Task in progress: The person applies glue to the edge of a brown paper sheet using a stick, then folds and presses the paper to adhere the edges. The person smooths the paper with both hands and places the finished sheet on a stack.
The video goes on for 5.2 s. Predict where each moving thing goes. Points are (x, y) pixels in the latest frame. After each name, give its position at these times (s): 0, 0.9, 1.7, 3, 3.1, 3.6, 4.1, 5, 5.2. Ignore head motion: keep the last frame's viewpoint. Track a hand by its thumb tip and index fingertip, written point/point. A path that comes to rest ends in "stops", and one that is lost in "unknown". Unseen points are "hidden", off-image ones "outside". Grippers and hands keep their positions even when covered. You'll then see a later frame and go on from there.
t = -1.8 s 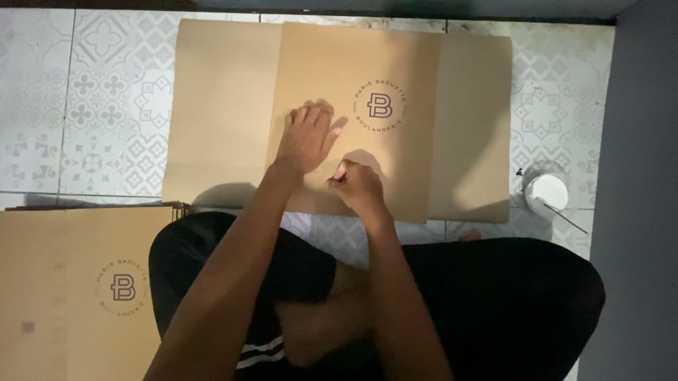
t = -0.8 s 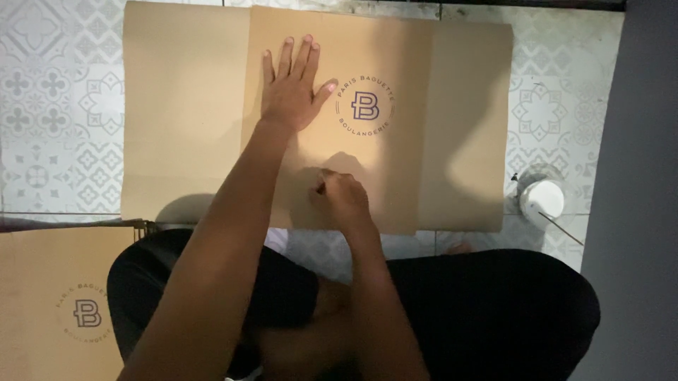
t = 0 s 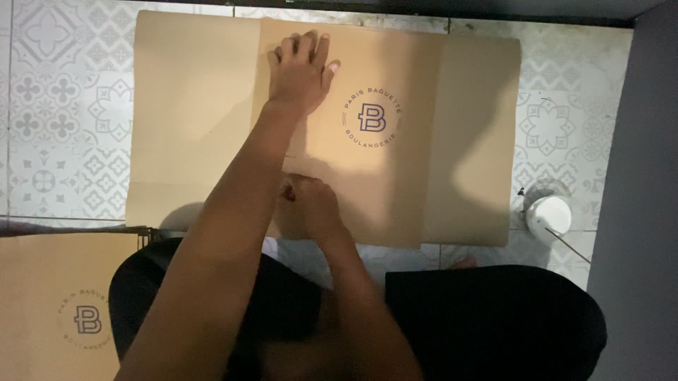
left hand: (334, 65)/(323, 36) (332, 59)/(325, 35) (312, 151)/(317, 120) (311, 191)/(303, 150) (311, 190)/(305, 150) (316, 203)/(316, 166) (312, 220)/(314, 169) (307, 225)/(304, 163) (312, 231)/(306, 166)
right hand: (282, 198)/(295, 201) (286, 202)/(286, 201) (329, 161)/(323, 155) (352, 161)/(344, 167) (348, 168)/(343, 162) (349, 157)/(344, 145) (425, 152)/(418, 146) (339, 173)/(330, 172) (338, 172)/(333, 165)

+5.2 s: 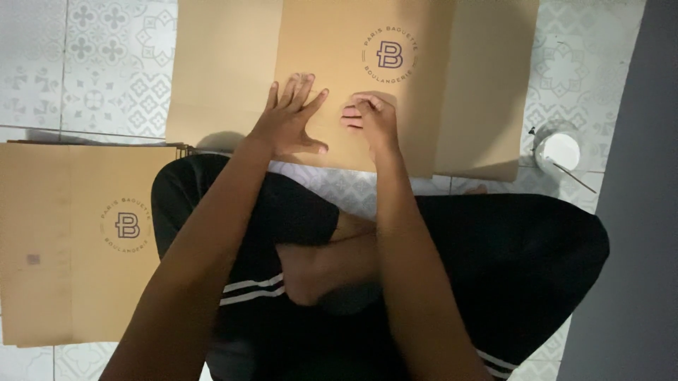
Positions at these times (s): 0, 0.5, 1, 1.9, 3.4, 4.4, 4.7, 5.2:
left hand: (330, 154)/(327, 94) (313, 173)/(329, 97) (328, 134)/(323, 87) (330, 136)/(319, 84) (316, 126)/(311, 88) (333, 130)/(305, 62) stops
right hand: (357, 99)/(353, 94) (342, 172)/(323, 147) (350, 170)/(333, 153) (347, 171)/(334, 163) (335, 116)/(330, 115) outside outside outside

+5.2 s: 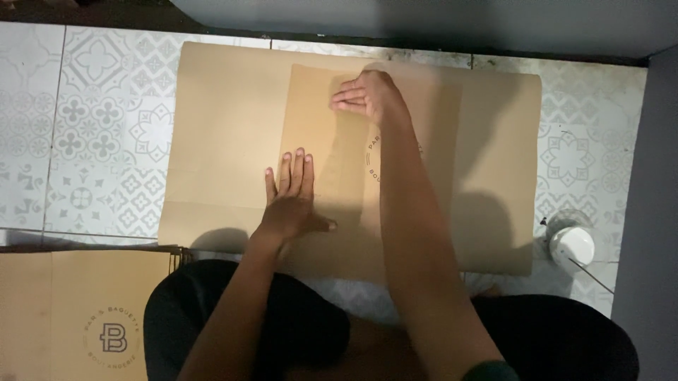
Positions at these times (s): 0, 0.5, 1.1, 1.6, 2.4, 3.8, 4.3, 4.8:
folded brown paper bag with logo: (366, 173) (366, 173) (366, 173) (361, 181) (368, 191) (372, 184) stops
left hand: (337, 230)/(307, 157) (338, 230)/(307, 159) (317, 183)/(300, 143) (290, 188)/(268, 170) (299, 200)/(282, 164) (313, 223)/(310, 188) stops
right hand: (361, 82)/(339, 91) (365, 49)/(354, 55) (453, 179)/(458, 176) (436, 206)/(442, 213) (308, 221)/(327, 183) (324, 177)/(343, 145) (319, 219)/(332, 180) (319, 259)/(326, 218)

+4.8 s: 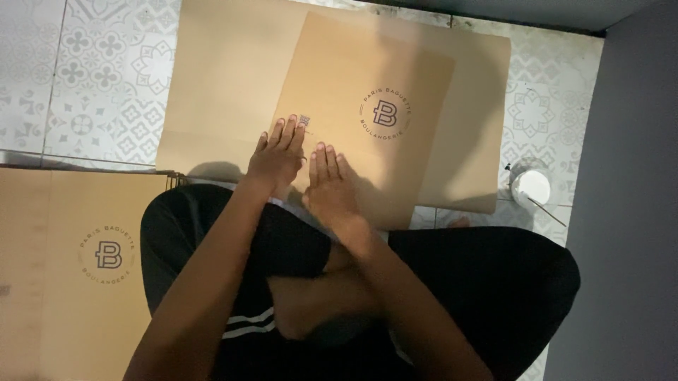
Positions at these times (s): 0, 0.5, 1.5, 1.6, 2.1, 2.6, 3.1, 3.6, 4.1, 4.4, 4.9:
folded brown paper bag with logo: (358, 120) (358, 120) (358, 120) (358, 120) (358, 120) (353, 124) (323, 122) outside (20, 310) (31, 301) (54, 285)
left hand: (302, 159)/(300, 128) (308, 157)/(305, 128) (350, 162)/(339, 118) (347, 158)/(337, 116) (325, 123)/(323, 95) (286, 125)/(276, 109) (227, 127)/(220, 99) outside outside outside outside
right hand: (306, 192)/(314, 155) (320, 215)/(317, 193) (319, 61)/(352, 35) (324, 55)/(354, 29) (433, 126)/(445, 135) (426, 148)/(437, 141) (443, 187)/(445, 187) (101, 293)/(120, 258) (102, 332)/(120, 304) (131, 317)/(145, 302) (135, 316)/(126, 278)

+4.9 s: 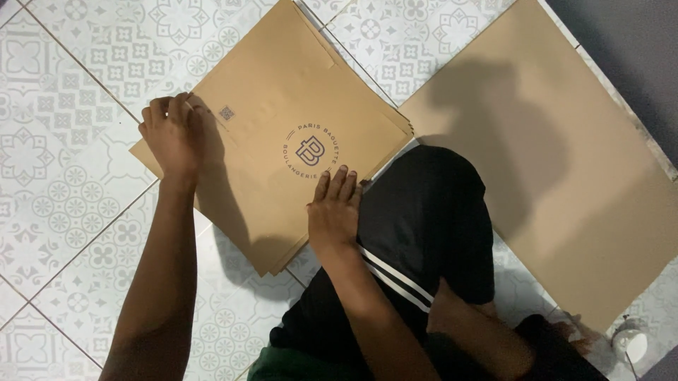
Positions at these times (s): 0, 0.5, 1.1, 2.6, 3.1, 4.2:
left hand: (194, 114)/(186, 97) (196, 110)/(184, 94) (203, 104)/(193, 93) (274, 163)/(243, 128) (486, 145)/(497, 120) (503, 233)/(534, 203)
right hand: (308, 207)/(327, 174) (309, 201)/(335, 171) (312, 199)/(338, 171) (337, 166)/(337, 158) (574, 276)/(576, 265) (631, 291)/(642, 289)

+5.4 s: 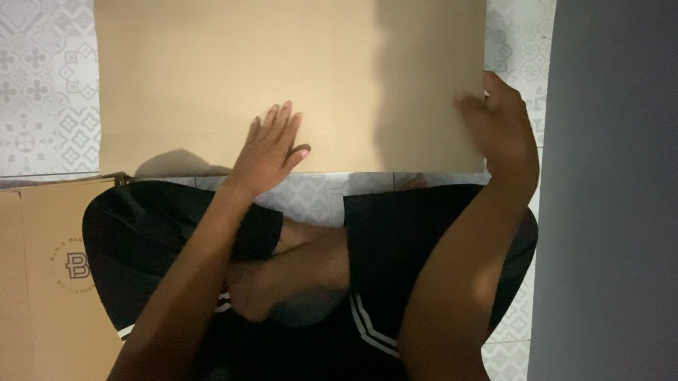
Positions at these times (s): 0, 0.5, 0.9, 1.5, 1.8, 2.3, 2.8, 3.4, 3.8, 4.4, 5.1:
large brown paper sheet: (295, 74) (295, 77) (291, 76) (286, 77) (288, 76) (280, 75) (279, 78) (283, 78) (275, 78) (281, 80) (271, 79)
left hand: (308, 152)/(301, 115) (342, 172)/(360, 143) (345, 170)/(348, 132) (340, 146)/(348, 114) (342, 142)/(351, 107) (346, 143)/(353, 97) (346, 143)/(351, 95) (349, 142)/(353, 92) (309, 130)/(329, 105) (298, 111)/(303, 95) (272, 103)/(264, 95)
right hand: (462, 93)/(457, 73) (475, 98)/(456, 69) (463, 108)/(469, 74) (467, 112)/(452, 81) (464, 109)/(455, 76) (438, 103)/(442, 72) (448, 112)/(461, 85) (450, 102)/(458, 84) (324, 108)/(332, 88) (259, 129)/(281, 106) (281, 135)/(276, 117)

